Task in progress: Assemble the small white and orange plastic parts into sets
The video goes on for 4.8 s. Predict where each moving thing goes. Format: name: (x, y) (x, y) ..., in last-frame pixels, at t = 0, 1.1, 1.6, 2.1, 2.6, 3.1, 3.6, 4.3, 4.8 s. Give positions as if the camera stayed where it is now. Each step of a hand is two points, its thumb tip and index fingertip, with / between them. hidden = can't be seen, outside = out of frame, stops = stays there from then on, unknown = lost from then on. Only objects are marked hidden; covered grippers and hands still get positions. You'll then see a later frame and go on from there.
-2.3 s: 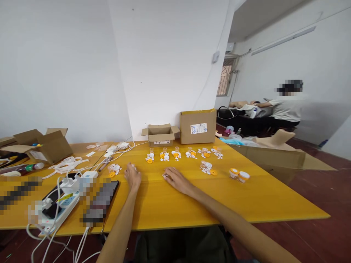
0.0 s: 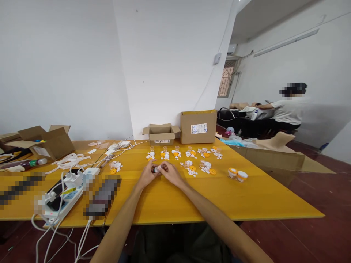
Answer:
round white plastic housing: (156, 169) (157, 170) (156, 169) (156, 169) (157, 169) (156, 169) (154, 166) (150, 161) (152, 159)
left hand: (160, 173)/(158, 162) (158, 163)/(157, 170) (157, 161)/(155, 171) (157, 161)/(155, 172) (158, 162)/(155, 171) (158, 161)/(156, 171) (154, 159)/(154, 167) (149, 158)/(150, 159) (151, 159)/(151, 157)

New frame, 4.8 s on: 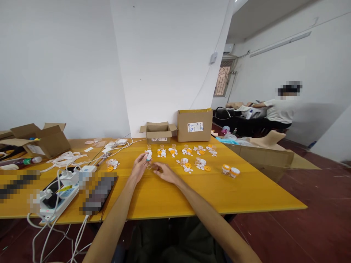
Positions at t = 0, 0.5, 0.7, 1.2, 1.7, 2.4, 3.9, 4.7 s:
round white plastic housing: (149, 156) (158, 167) (160, 170) (157, 167) (157, 168) (158, 171) stops
left hand: (148, 156)/(147, 155) (158, 168)/(156, 164) (161, 173)/(159, 169) (159, 168)/(157, 164) (161, 171)/(157, 167) (163, 174)/(157, 169) (159, 178)/(158, 173) (158, 177)/(159, 171)
right hand: (153, 173)/(149, 167) (160, 157)/(157, 161) (160, 157)/(158, 162) (156, 165)/(158, 167) (157, 166)/(157, 168) (158, 170)/(158, 170) (158, 167)/(159, 164) (157, 167)/(159, 165)

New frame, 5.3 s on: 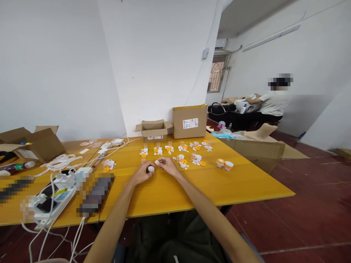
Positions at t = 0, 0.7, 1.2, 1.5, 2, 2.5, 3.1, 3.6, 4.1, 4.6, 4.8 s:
left hand: (152, 173)/(155, 169) (153, 173)/(154, 169) (154, 164)/(155, 162) (153, 161)/(155, 161) (156, 163)/(157, 161) (156, 163)/(158, 162) (154, 162)/(156, 160) (153, 165)/(158, 163) stops
right hand: (154, 165)/(155, 164) (154, 165)/(155, 164) (153, 163)/(152, 163) (153, 161)/(154, 164) (154, 159)/(157, 167) (154, 159)/(156, 168) (156, 156)/(157, 166) (157, 156)/(159, 161) (156, 157)/(157, 162) (154, 161)/(156, 164) (154, 161)/(156, 165)

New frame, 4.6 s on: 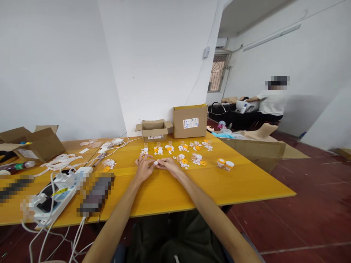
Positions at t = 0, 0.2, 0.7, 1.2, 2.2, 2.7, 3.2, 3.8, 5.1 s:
left hand: (153, 164)/(157, 163) (153, 165)/(157, 162) (153, 163)/(155, 163) (153, 160)/(154, 162) (155, 162)/(157, 161) (155, 162)/(158, 159) (155, 162)/(157, 160) (155, 169)/(157, 169) (146, 160)/(148, 157)
right hand: (154, 161)/(156, 164) (154, 161)/(157, 165) (154, 161)/(156, 164) (155, 160)/(154, 159) (154, 160)/(155, 165) (154, 159)/(157, 167) (155, 156)/(158, 166) (159, 162)/(159, 165) (149, 175)/(149, 170)

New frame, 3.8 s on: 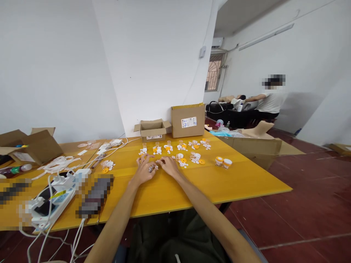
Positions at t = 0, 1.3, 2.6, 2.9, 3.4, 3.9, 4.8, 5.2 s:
round white plastic housing: (151, 169) (149, 169) (160, 161) (161, 161) hidden hidden hidden hidden
left hand: (154, 169)/(157, 169) (145, 160)/(147, 157) (147, 169)/(149, 171) (147, 168)/(148, 171) (149, 169)/(150, 173) (151, 170)/(150, 173) (155, 174)/(149, 175) (154, 174)/(150, 174)
right hand: (158, 162)/(158, 165) (148, 175)/(148, 170) (160, 163)/(158, 162) (160, 164)/(157, 165) (151, 170)/(150, 171) stops

